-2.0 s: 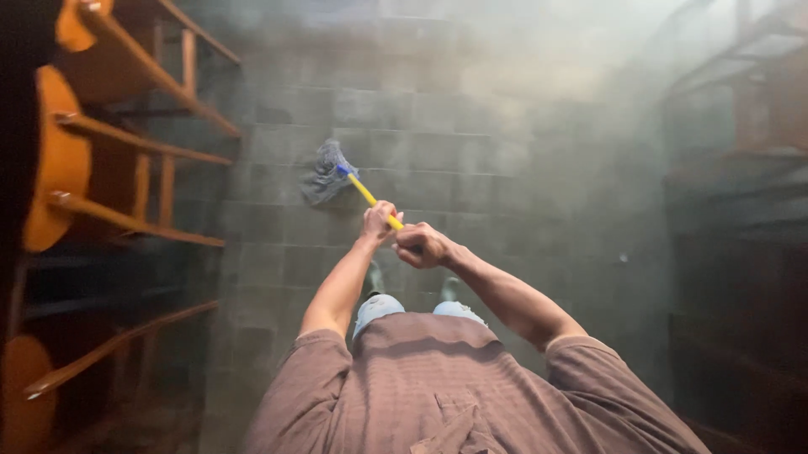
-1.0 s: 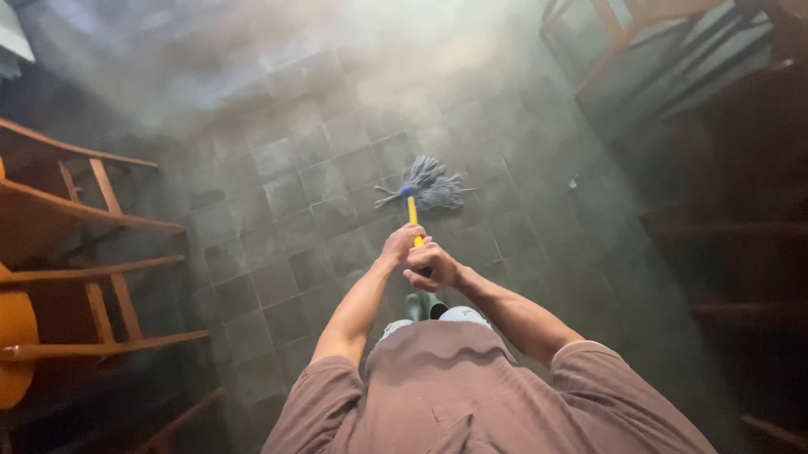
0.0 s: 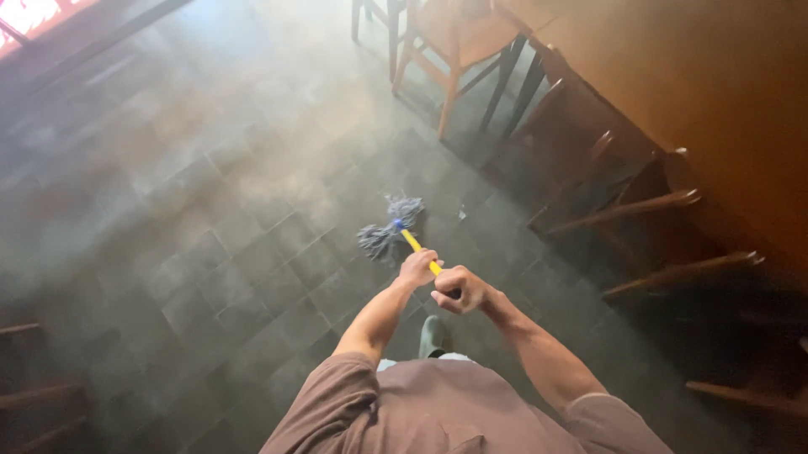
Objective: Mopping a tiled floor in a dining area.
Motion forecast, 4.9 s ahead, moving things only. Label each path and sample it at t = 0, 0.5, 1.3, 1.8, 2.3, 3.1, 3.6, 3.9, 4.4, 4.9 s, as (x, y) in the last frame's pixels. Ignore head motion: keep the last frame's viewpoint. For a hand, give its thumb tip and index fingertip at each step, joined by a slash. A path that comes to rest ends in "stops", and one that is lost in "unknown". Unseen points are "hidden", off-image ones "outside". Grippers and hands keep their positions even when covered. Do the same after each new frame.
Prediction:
string mop with yellow handle: (404, 232) (378, 235) (365, 209) (424, 126) (354, 195) (462, 158) (417, 204) (336, 285) (300, 349) (422, 244)
left hand: (443, 264)/(433, 264) (418, 247)/(408, 251) (418, 203)/(410, 205) (442, 165)/(442, 155) (390, 185)/(387, 186) (460, 180)/(458, 177) (405, 231)/(405, 229) (348, 287)/(346, 284) (355, 309)/(345, 310) (454, 254)/(451, 247)
right hand: (437, 295)/(457, 291) (418, 266)/(434, 261) (424, 187)/(437, 189) (429, 145)/(444, 146) (400, 129)/(417, 134) (462, 189)/(479, 182) (406, 243)/(419, 229) (347, 289)/(360, 281) (367, 308)/(372, 309) (455, 273)/(470, 270)

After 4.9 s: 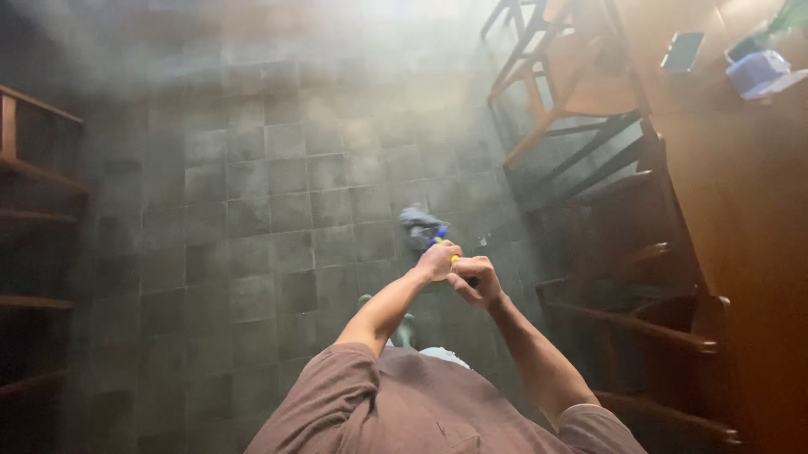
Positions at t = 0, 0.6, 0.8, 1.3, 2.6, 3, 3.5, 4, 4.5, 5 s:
string mop with yellow handle: (438, 238) (368, 247) (281, 262) (113, 325) (121, 252) outside (97, 283) (239, 303) (101, 323) outside
left hand: (460, 265)/(461, 257) (379, 267)/(378, 261) (312, 281)/(308, 272) (209, 298)/(202, 298) (179, 271)/(177, 271) (88, 282)/(81, 283) (192, 281)/(185, 282) (252, 310)/(260, 305) (167, 330)/(169, 327) (90, 358)/(84, 353)
right hand: (453, 277)/(468, 283) (333, 298)/(351, 301) (255, 321)/(274, 321) (173, 327)/(179, 327) (40, 297)/(68, 297) outside/(2, 312) (96, 310)/(116, 312) (116, 352)/(150, 348) (8, 414)/(42, 406) outside/(18, 412)

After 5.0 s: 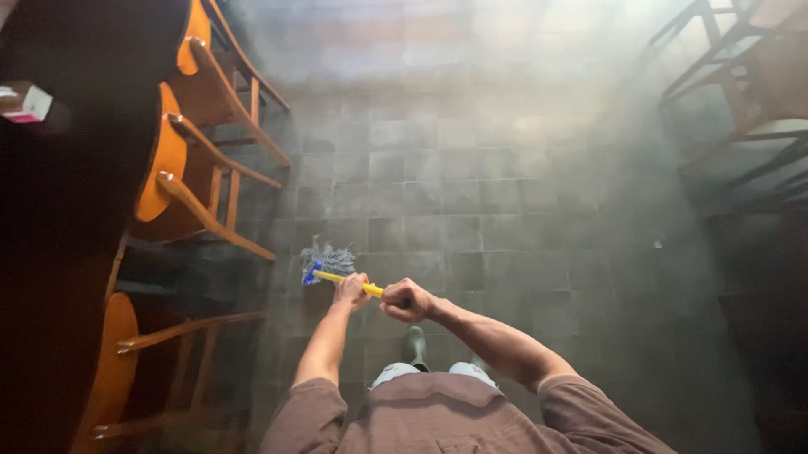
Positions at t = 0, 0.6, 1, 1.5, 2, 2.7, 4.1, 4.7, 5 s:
string mop with yellow handle: (323, 275) (491, 276) (568, 293) (447, 293) (319, 340) (525, 300) (772, 266) outside outside
left hand: (372, 288)/(366, 284) (513, 298)/(501, 295) (557, 309)/(556, 316) (461, 313)/(455, 311) (379, 333)/(372, 333) (554, 327)/(550, 321) (731, 320)/(726, 313) (802, 452)/(793, 440) outside
right hand: (385, 306)/(403, 304) (527, 324)/(547, 333) (549, 334)/(568, 345) (448, 355)/(470, 358) (399, 368)/(403, 371) (606, 358)/(615, 370) (803, 342)/(803, 355) outside outside

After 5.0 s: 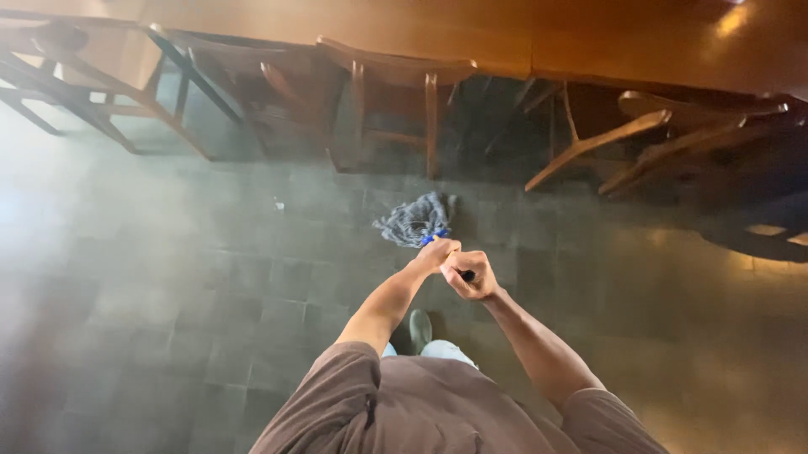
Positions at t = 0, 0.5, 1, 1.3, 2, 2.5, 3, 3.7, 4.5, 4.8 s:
string mop with yellow handle: (431, 237) (388, 257) (288, 295) (320, 307) (492, 359) (391, 375) (289, 420) (475, 420) (427, 448) outside
left hand: (459, 260)/(456, 255) (411, 286)/(409, 281) (336, 307)/(329, 307) (365, 317)/(359, 317) (491, 372)/(491, 363) (411, 388)/(407, 380) (347, 403)/(339, 401) (499, 417)/(490, 413) (445, 452)/(436, 444) outside
right hand: (448, 267)/(452, 275) (386, 324)/(406, 329) (324, 361)/(341, 360) (364, 375)/(385, 376) (492, 431)/(514, 442) outside outside outside outside outside

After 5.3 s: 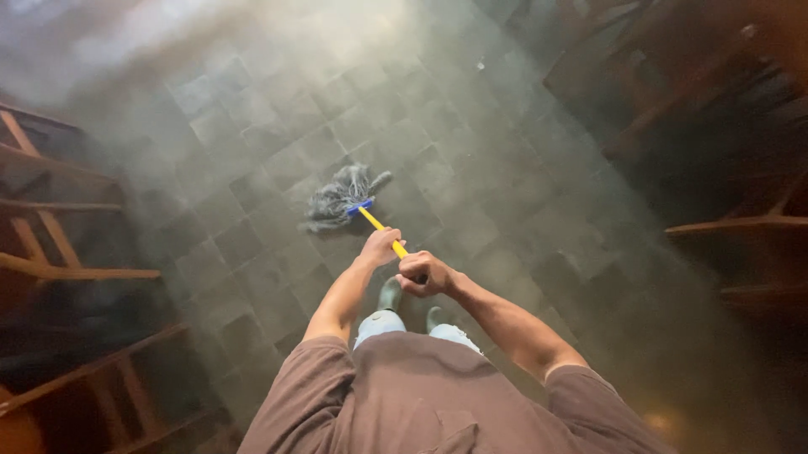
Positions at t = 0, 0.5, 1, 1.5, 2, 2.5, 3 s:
string mop with yellow handle: (365, 213) (457, 256) (376, 287) (243, 354) (276, 349) (440, 290) (383, 345)
left hand: (405, 244)/(395, 244) (474, 283)/(466, 277) (399, 307)/(392, 303) (299, 346)/(291, 346) (341, 327)/(334, 329) (450, 299)/(451, 303) (401, 351)/(403, 345)
right hand: (400, 280)/(420, 277) (463, 315)/(482, 322) (367, 368)/(388, 368) (267, 424)/(287, 410) (335, 415)/(351, 401) (433, 370)/(452, 369) (374, 449)/(389, 446)

